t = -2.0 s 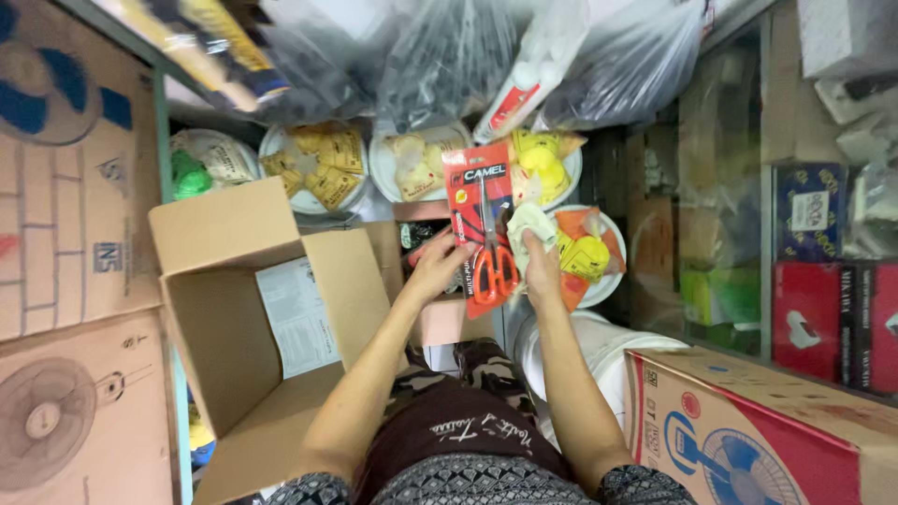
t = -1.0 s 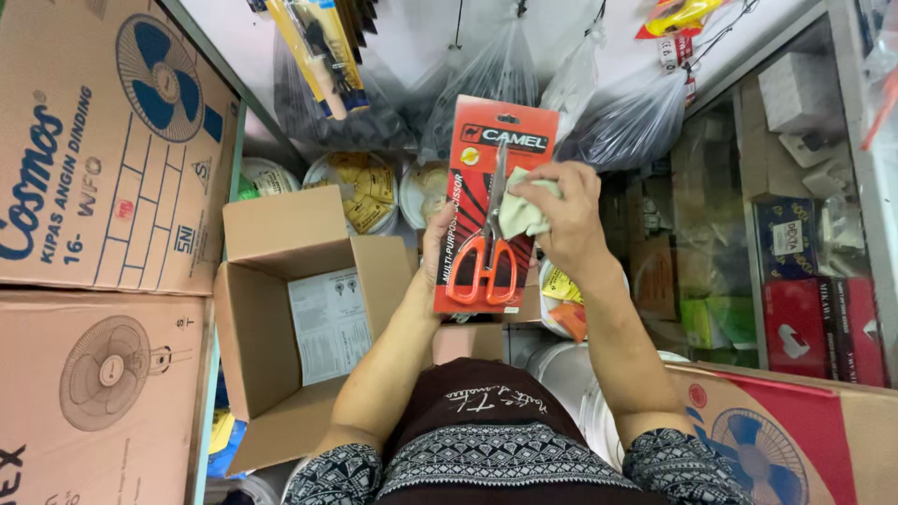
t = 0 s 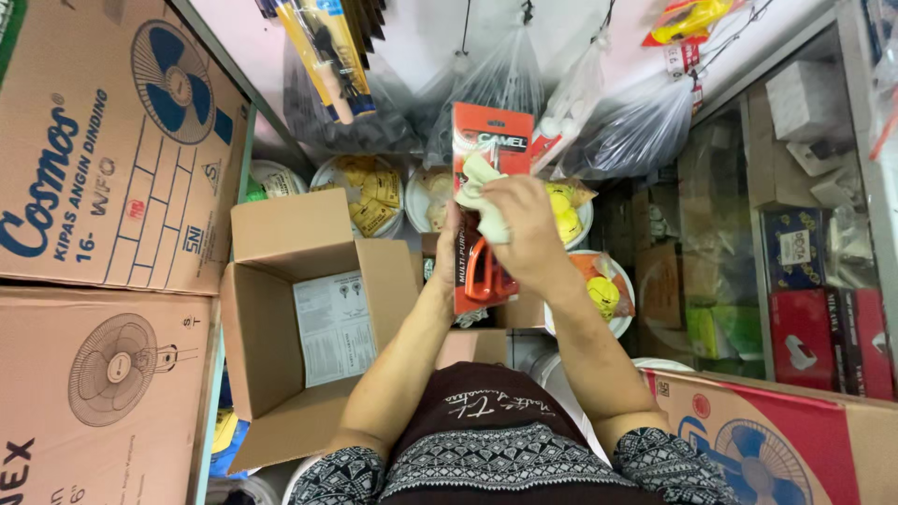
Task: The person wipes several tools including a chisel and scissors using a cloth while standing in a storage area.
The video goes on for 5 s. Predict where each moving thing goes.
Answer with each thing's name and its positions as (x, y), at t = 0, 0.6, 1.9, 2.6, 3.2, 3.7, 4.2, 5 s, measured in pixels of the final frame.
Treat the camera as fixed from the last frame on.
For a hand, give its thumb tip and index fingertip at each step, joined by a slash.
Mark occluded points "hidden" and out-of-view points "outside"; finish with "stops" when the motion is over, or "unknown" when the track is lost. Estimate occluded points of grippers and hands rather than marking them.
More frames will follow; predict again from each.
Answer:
orange scissors in red Camel package: (488, 208) (498, 200) (440, 143) (458, 136) (459, 140) (439, 125) (451, 125) (500, 161)
pale green cloth: (484, 196) (582, 138) (459, 217) (551, 234) (569, 222) (543, 256) (477, 246) (633, 192)
left hand: (446, 201)/(498, 198) (453, 207)/(514, 204) (420, 165)/(465, 146) (417, 140)/(497, 136) (424, 153)/(475, 138) (408, 140)/(469, 104) (436, 148)/(458, 124) (493, 192)/(500, 168)
right hand: (489, 218)/(487, 189) (562, 158)/(581, 119) (469, 262)/(456, 217) (548, 242)/(545, 215) (582, 235)/(584, 196) (552, 258)/(556, 221) (456, 284)/(478, 230) (631, 211)/(641, 188)

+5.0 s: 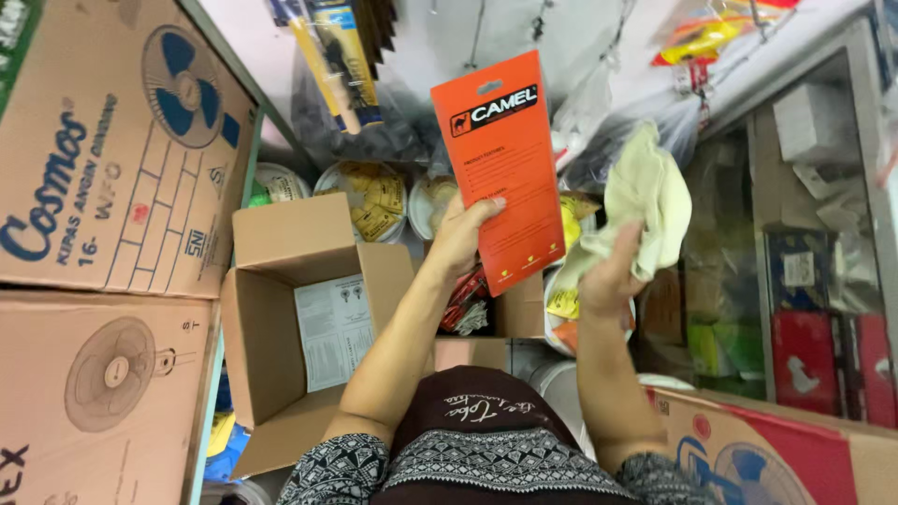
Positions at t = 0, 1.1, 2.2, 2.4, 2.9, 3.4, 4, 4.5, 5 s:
orange scissors in red Camel package: (505, 171) (529, 244) (515, 134) (541, 134) (524, 159) (539, 189) (623, 188) (673, 171) (646, 149)
pale green cloth: (638, 203) (520, 161) (550, 258) (568, 270) (663, 201) (533, 196) (624, 235) (628, 240) (619, 218)
left hand: (499, 202)/(505, 178) (503, 212)/(517, 208) (473, 143)/(490, 112) (480, 147)/(465, 125) (499, 172)/(515, 162) (529, 206)/(538, 198) (594, 197)/(604, 186) (605, 193)/(605, 196) (575, 203)/(575, 180)
right hand: (636, 222)/(646, 199) (512, 211)/(504, 158) (539, 253)/(564, 228) (586, 236)/(587, 222) (653, 210)/(663, 171) (531, 216)/(525, 192) (592, 236)/(608, 210) (621, 215)/(637, 201) (612, 194)/(626, 189)

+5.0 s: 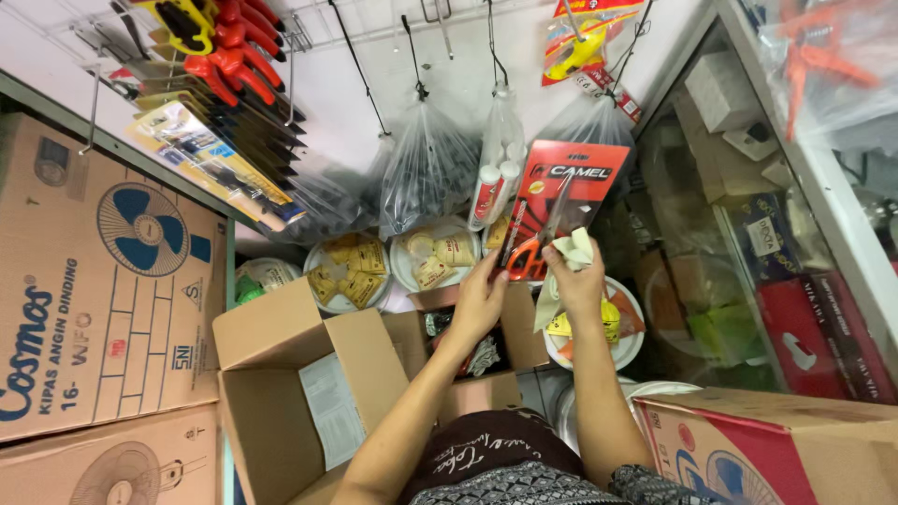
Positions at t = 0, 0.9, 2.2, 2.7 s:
orange scissors in red Camel package: (558, 208) (581, 104) (576, 41) (559, 77)
pale green cloth: (561, 272) (601, 167) (591, 90) (563, 160)
left hand: (506, 272)/(502, 249) (550, 185)/(527, 139) (577, 138)/(560, 92) (558, 194)/(553, 164)
right hand: (547, 251)/(561, 242) (578, 153)/(595, 143) (576, 89)/(590, 79) (569, 162)/(580, 132)

